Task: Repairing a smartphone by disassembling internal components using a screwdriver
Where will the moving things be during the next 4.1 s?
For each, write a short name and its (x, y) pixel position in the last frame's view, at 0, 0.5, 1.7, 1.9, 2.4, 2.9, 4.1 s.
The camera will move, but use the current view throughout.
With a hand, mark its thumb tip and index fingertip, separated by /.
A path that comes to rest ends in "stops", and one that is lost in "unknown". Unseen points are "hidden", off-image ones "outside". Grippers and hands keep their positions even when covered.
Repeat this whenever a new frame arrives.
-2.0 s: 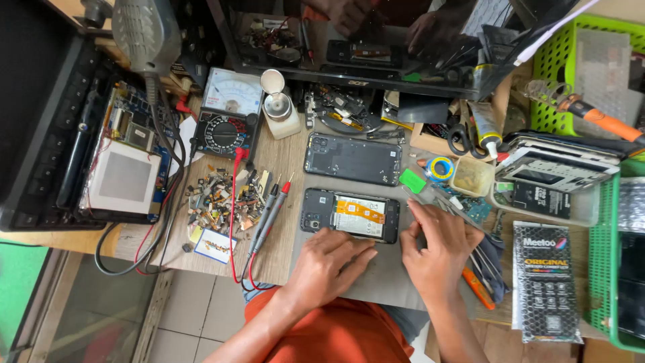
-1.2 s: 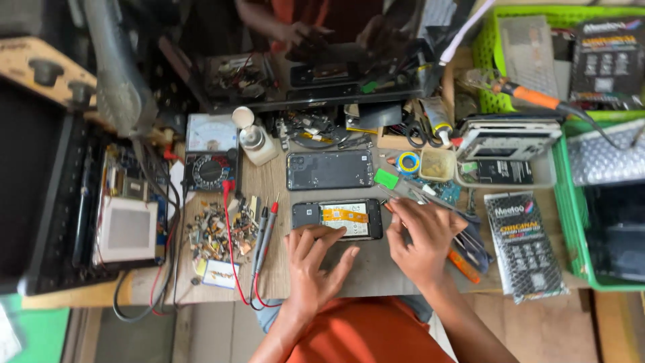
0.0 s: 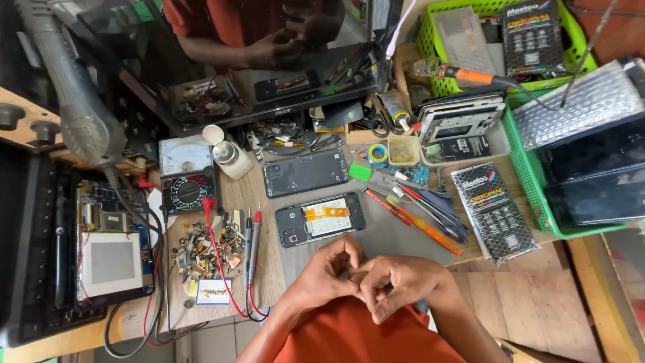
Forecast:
opened smartphone with orange flex cable: (319, 219) (319, 219) (319, 219) (319, 219) (319, 219) (319, 219) (334, 216)
left hand: (367, 291)/(352, 266) (372, 277)/(355, 262) (365, 265)/(353, 251) (361, 248)/(338, 252) (286, 208)/(279, 202) (257, 208)/(258, 209) (338, 230)/(340, 185)
right hand: (375, 321)/(374, 318) (380, 310)/(383, 306) (374, 295)/(376, 291) (370, 282)/(373, 283) (420, 196)/(415, 190) (391, 208)/(394, 219) (431, 205)/(433, 198)

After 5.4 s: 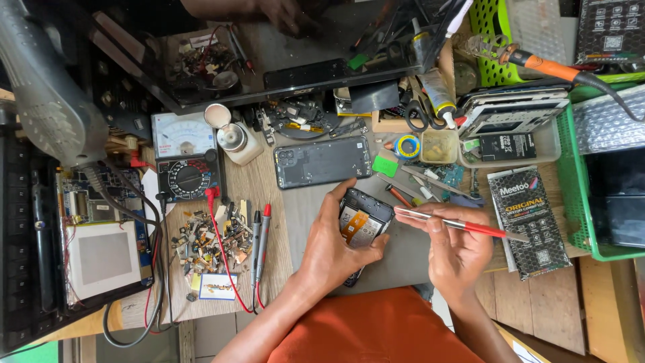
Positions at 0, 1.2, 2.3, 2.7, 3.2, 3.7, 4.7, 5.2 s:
opened smartphone with orange flex cable: (353, 230) (364, 236) (356, 238) (358, 238) (357, 234) (356, 229) (350, 225) (342, 229)
red-handled metal precision tool: (466, 226) (456, 234) (448, 244) (448, 233) (462, 219) (427, 226) (456, 215) (440, 217)
narrow black speaker cover: (370, 205) (380, 217) (375, 220) (375, 222) (379, 221) (375, 216) (405, 210) (394, 219)
left hand: (384, 242)/(354, 180) (380, 257)/(364, 184) (393, 252)/(365, 187) (395, 254)/(371, 190) (392, 252)/(367, 187) (396, 244)/(343, 181) (387, 242)/(345, 177) (380, 231)/(333, 174)
right hand: (434, 217)/(441, 211) (417, 228)/(427, 223) (403, 236)/(417, 230) (412, 232)/(420, 227) (441, 216)/(439, 215) (395, 230)/(417, 249) (421, 218)/(424, 215) (409, 227)/(411, 213)

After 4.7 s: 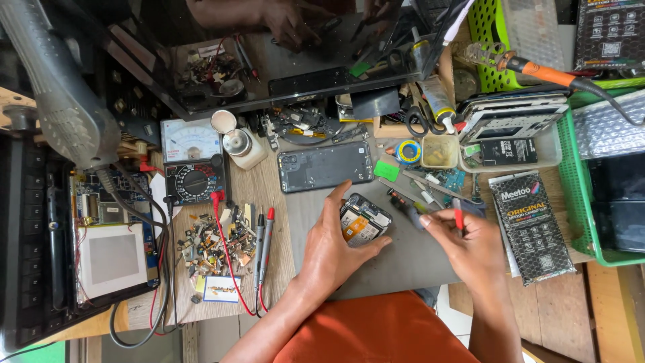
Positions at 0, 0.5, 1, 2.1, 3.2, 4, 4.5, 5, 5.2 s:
opened smartphone with orange flex cable: (354, 228) (345, 232) (340, 218) (362, 247) (355, 237) (358, 243) (358, 246) (354, 244) (352, 244)
red-handled metal precision tool: (459, 219) (442, 221) (429, 235) (459, 208) (434, 243) (440, 241) (439, 244) (434, 252) (433, 249)
black motherboard cover with camera cutout: hidden hidden (371, 240) (370, 211) (355, 200) (357, 204) (360, 207) (357, 210) (355, 209)
left hand: (390, 244)/(349, 179) (382, 232)/(337, 177) (307, 203)/(292, 192) (383, 238)/(383, 231) (361, 217)/(366, 209) (372, 228)/(338, 177) (377, 231)/(352, 179) (373, 235)/(344, 179) (370, 237)/(345, 179)
right hand: (424, 221)/(427, 218) (412, 230)/(413, 216) (390, 251)/(384, 232) (475, 189)/(442, 194) (406, 236)/(412, 229) (412, 238)/(419, 229) (410, 241)/(417, 233) (404, 246)/(412, 239) (403, 247)/(412, 239)

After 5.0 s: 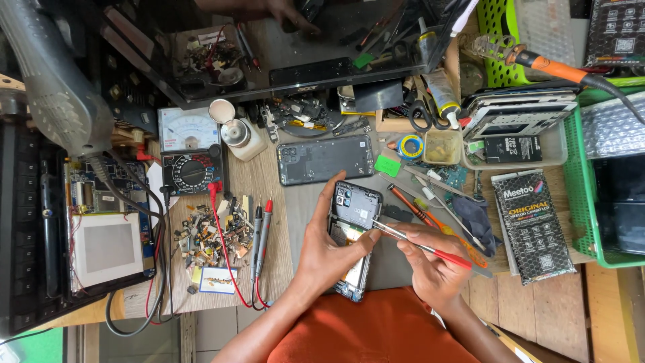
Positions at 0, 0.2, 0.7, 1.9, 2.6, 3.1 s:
opened smartphone with orange flex cable: (352, 240) (344, 243) (255, 304) (284, 338) outside (362, 340)
red-handled metal precision tool: (433, 250) (432, 247) (426, 246) (419, 218) (517, 218) (505, 209)
black motherboard cover with camera cutout: (356, 205) (354, 204) (353, 209) (357, 210) (456, 222) (459, 208)
left hand: (372, 231)/(344, 173) (368, 233)/(345, 174) (364, 241)/(336, 173) (378, 241)/(329, 212) (367, 267)/(334, 222) (354, 292)/(363, 239)
right hand: (403, 243)/(411, 236) (402, 243)/(411, 236) (401, 246)/(408, 237) (378, 218)/(382, 207) (477, 218)/(478, 211) (476, 209)/(481, 205)

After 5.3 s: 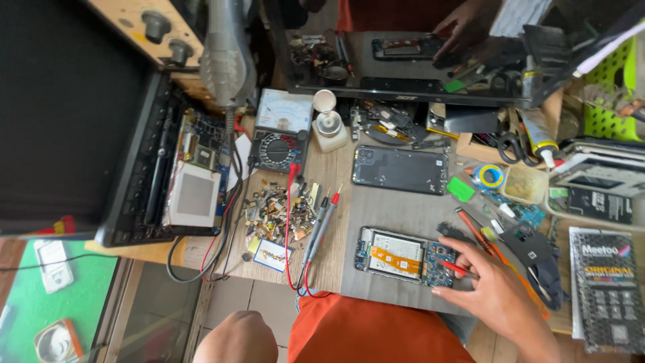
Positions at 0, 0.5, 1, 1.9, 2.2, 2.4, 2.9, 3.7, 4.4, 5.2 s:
opened smartphone with orange flex cable: (405, 257) (415, 216) (410, 207) (411, 239) (425, 233) (417, 220) (408, 212) (414, 223) (393, 221) (408, 244)
red-handled metal precision tool: (455, 268) (452, 242) (465, 231) (510, 221) (499, 216) (499, 216) (499, 216) (499, 216) (484, 240) (518, 237)
right hand: (435, 291)/(438, 240) (425, 276)/(433, 224) (449, 260)/(458, 236) (480, 246)/(484, 229) (480, 246)/(483, 232) (477, 245)/(483, 238) (478, 245)/(481, 237) (433, 244)/(438, 237) (484, 265)/(487, 254) (498, 251)/(500, 240)

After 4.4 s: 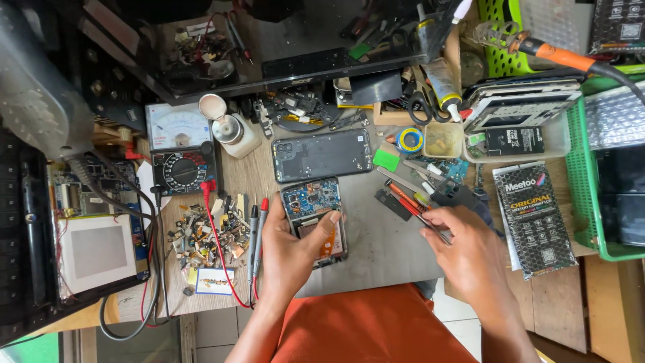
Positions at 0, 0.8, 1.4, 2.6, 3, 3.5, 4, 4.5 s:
opened smartphone with orange flex cable: (316, 222) (337, 241) (335, 241) (335, 244) (323, 235) (338, 231) (350, 228) (357, 230)
red-handled metal precision tool: (415, 212) (431, 214) (416, 233) (422, 244) (443, 211) (428, 233) (416, 248) (416, 246)
left hand: (335, 215)/(317, 197) (356, 228)/(346, 212) (355, 229)/(343, 213) (361, 237)/(343, 218) (349, 227)/(333, 211) (360, 234)/(340, 227) (366, 241)/(351, 232) (367, 244)/(356, 232)
right hand: (425, 231)/(426, 219) (425, 224)/(425, 212) (404, 233)/(415, 224) (409, 239)/(418, 232) (425, 218)/(411, 204) (381, 242)/(413, 240) (371, 232)/(403, 242) (376, 233)/(403, 241)

